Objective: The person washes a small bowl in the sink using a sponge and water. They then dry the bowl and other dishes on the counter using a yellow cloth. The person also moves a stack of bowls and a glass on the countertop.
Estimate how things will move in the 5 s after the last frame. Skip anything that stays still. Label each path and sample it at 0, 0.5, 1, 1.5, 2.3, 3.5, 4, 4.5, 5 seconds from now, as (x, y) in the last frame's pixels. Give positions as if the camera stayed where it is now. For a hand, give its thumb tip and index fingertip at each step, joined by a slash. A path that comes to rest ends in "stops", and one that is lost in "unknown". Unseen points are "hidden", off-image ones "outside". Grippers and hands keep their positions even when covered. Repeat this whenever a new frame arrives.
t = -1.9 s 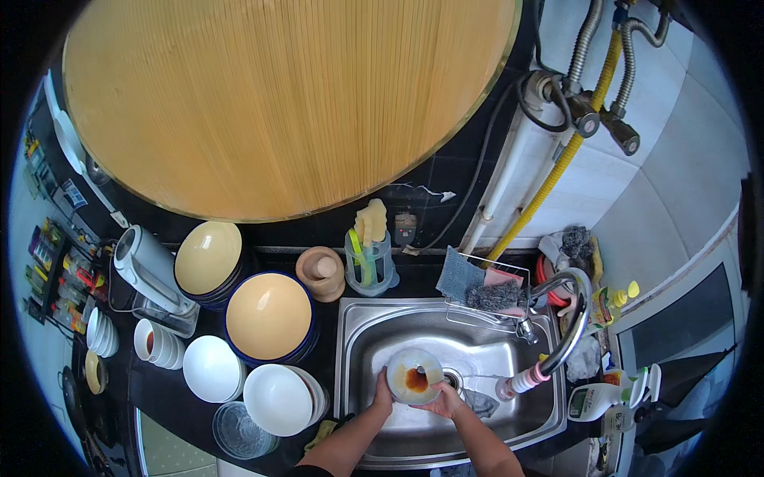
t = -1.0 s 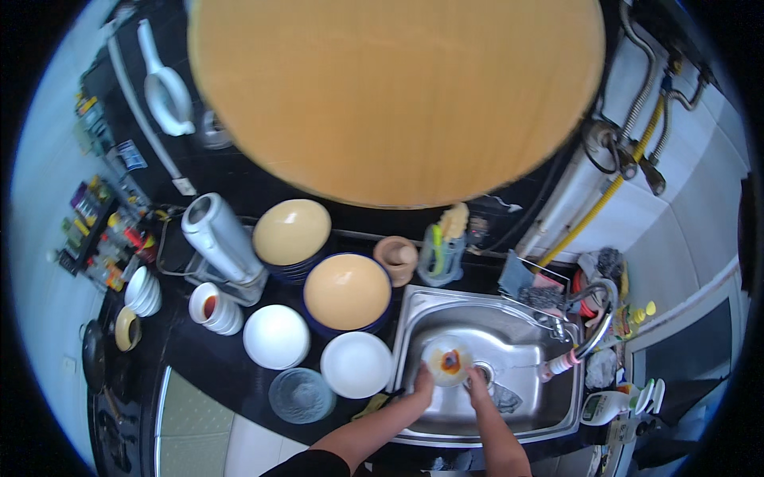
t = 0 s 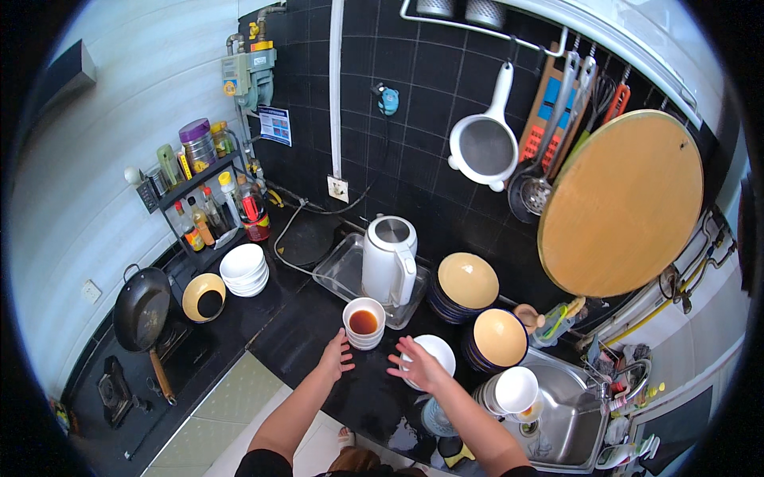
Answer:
stack of small white bowls with sauce: (364, 323) (367, 327) (387, 328) (571, 403) (513, 444) (507, 442) stops
yellow and black cloth: (456, 452) (456, 452) (456, 452) (456, 452) (456, 452) (473, 428) (498, 448) (562, 416) (558, 419)
left hand: (343, 329)/(346, 339) (344, 309)/(359, 321) (357, 309)/(371, 317) (548, 381)/(544, 377) (503, 433)/(513, 435) (468, 443)/(470, 437) (493, 448)/(494, 444) (567, 407)/(559, 409) (566, 400)/(569, 405)
right hand: (411, 340)/(401, 340) (387, 317)/(381, 326) (414, 328)/(394, 326) (602, 405)/(576, 393) (526, 446)/(521, 436) (519, 444)/(519, 440) (530, 450)/(528, 445) (544, 439)/(541, 435) (556, 421)/(544, 421)

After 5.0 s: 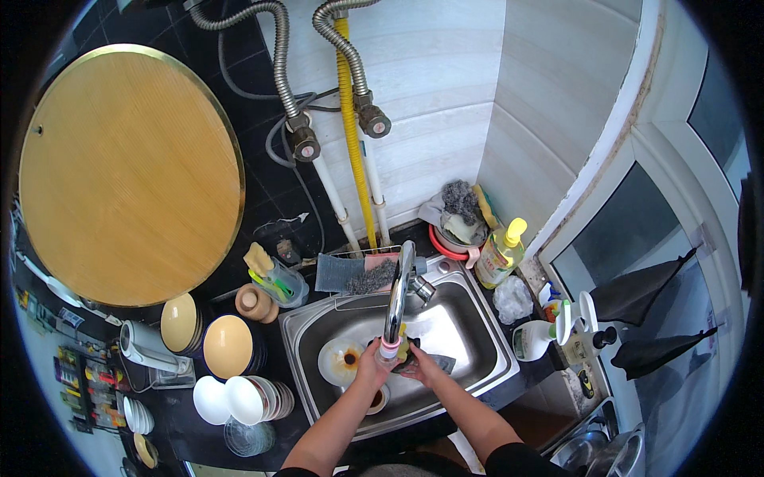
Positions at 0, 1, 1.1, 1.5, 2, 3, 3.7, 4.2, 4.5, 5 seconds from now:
left hand: (375, 337)/(391, 336) (380, 342)/(389, 339) (380, 343)/(386, 338) (377, 341)/(386, 342) (374, 340)/(387, 340) (390, 333)/(397, 335) (388, 334)/(395, 335) (390, 331)/(398, 334) (392, 336)/(396, 337) (383, 340)/(386, 337)
right hand: (411, 346)/(405, 349) (401, 367)/(392, 359) (401, 365)/(392, 362) (418, 333)/(421, 337) (406, 335)/(399, 333) (396, 344)/(399, 331) (398, 339)/(397, 323) (389, 338)/(393, 336) (392, 334)/(392, 334) (427, 321)/(406, 331)

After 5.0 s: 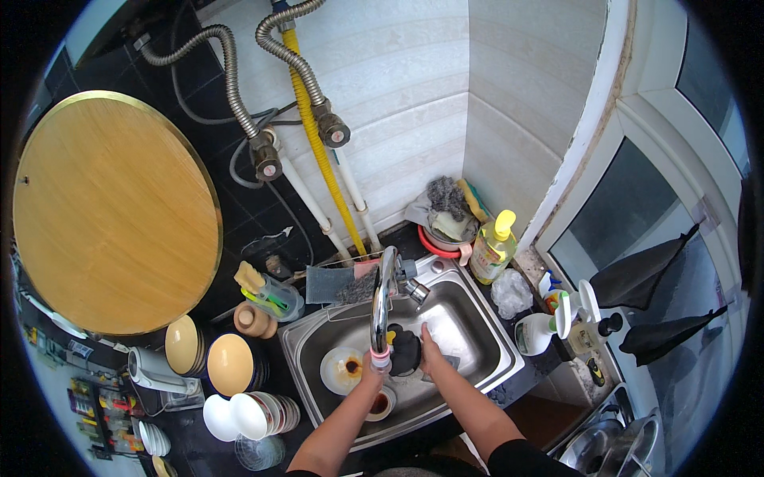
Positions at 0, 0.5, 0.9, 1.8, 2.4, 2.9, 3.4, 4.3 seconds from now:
left hand: (382, 345)/(385, 342) (383, 344)/(386, 344) (370, 341)/(371, 347) (367, 348)/(364, 342) (374, 341)/(378, 336) (369, 342)/(375, 340) (389, 345)/(391, 344) (362, 339)/(380, 338)
right hand: (426, 322)/(406, 334) (417, 334)/(411, 337) (425, 332)/(428, 339) (423, 339)/(430, 330) (425, 341)/(428, 331) (408, 345)/(404, 341) (408, 345)/(406, 335) (410, 362)/(409, 354)

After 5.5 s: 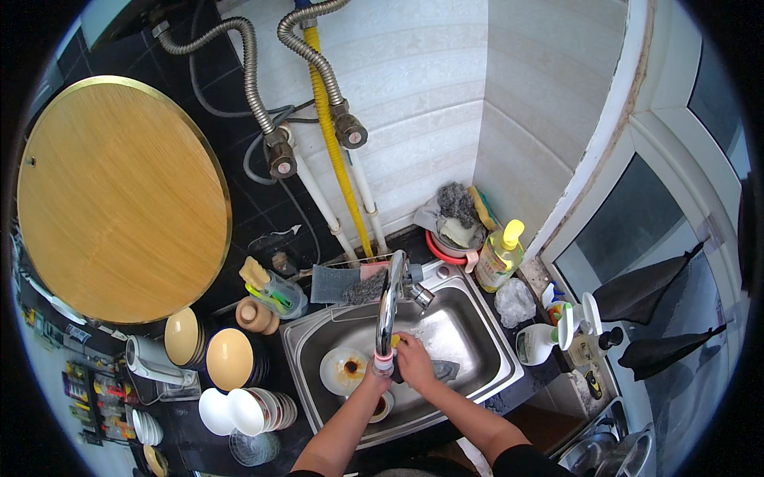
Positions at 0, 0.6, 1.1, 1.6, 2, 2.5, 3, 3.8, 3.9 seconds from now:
yellow and black cloth: (396, 357) (394, 350) (399, 359) (379, 359) (402, 350) (412, 347) (398, 355) stops
left hand: (381, 346)/(392, 345) (384, 345)/(390, 348) (367, 337)/(373, 344) (356, 340)/(363, 350) (369, 346)/(374, 349) (393, 364)/(389, 344) (355, 369)/(363, 339) (371, 365)/(363, 353) (373, 349)/(386, 353)
right hand: (398, 350)/(395, 339) (387, 349)/(389, 349) (400, 341)/(393, 350) (404, 341)/(401, 338) (423, 337)/(420, 330) (450, 330)/(445, 322) (419, 356)/(417, 342) (403, 351)/(411, 332) (387, 363)/(392, 344)

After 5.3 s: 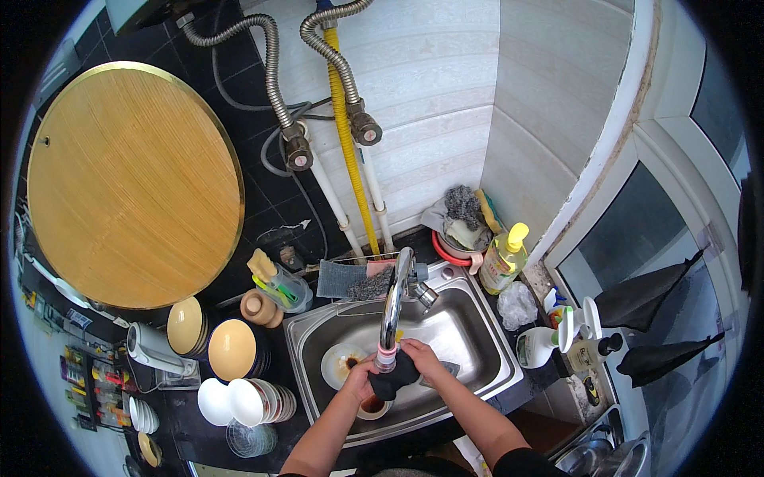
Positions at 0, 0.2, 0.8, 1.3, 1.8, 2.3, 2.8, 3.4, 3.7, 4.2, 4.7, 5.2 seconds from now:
yellow and black cloth: (395, 374) (392, 368) (399, 364) (401, 368) (400, 361) (397, 374) (388, 375) (392, 382) (391, 383) (381, 381) (394, 397) (410, 387)
left hand: (378, 369)/(388, 354) (374, 359)/(376, 351) (376, 344)/(394, 348) (391, 352)/(396, 351) (408, 362)/(406, 357) (408, 369)/(410, 367) (397, 376)/(394, 379) (396, 390)/(388, 392) (385, 384)/(383, 382) (372, 391)/(372, 383) (403, 412)/(392, 413) (401, 390)/(399, 389)
right hand: (403, 342)/(398, 339) (395, 341)/(397, 336) (399, 345)/(400, 337) (397, 342)/(397, 340) (393, 345)/(389, 336) (389, 354)/(387, 351) (400, 386)/(392, 363) (398, 385)/(398, 379) (389, 391)/(392, 383) (391, 396)/(393, 369) (402, 398)/(396, 390) (410, 398)/(412, 392)

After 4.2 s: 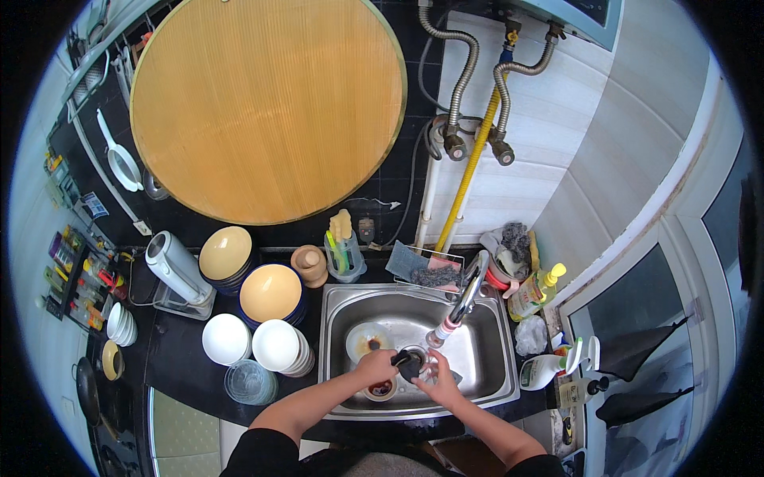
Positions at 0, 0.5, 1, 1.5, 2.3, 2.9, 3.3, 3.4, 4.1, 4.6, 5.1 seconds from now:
yellow and black cloth: (408, 364) (413, 382) (428, 378) (421, 381) (237, 393) (169, 397) (162, 398) (164, 389) (197, 339) (163, 330) (215, 354)
left hand: (394, 371)/(396, 364) (420, 396)/(407, 396) (420, 378)/(419, 377) (402, 384)/(402, 377) (230, 401)/(235, 384) (152, 376)/(161, 382) (143, 385)/(146, 386) (147, 379)/(150, 378) (154, 372)/(154, 367) (146, 365)/(147, 361) (149, 364)/(151, 360)
right hand: (415, 378)/(426, 354) (418, 386)/(417, 376) (423, 388)/(426, 384) (427, 397)/(429, 372) (251, 396)/(250, 386) (183, 394)/(182, 377) (176, 386)/(176, 381) (172, 375)/(172, 371) (193, 344)/(191, 326) (164, 331)/(162, 318) (211, 354)/(215, 340)

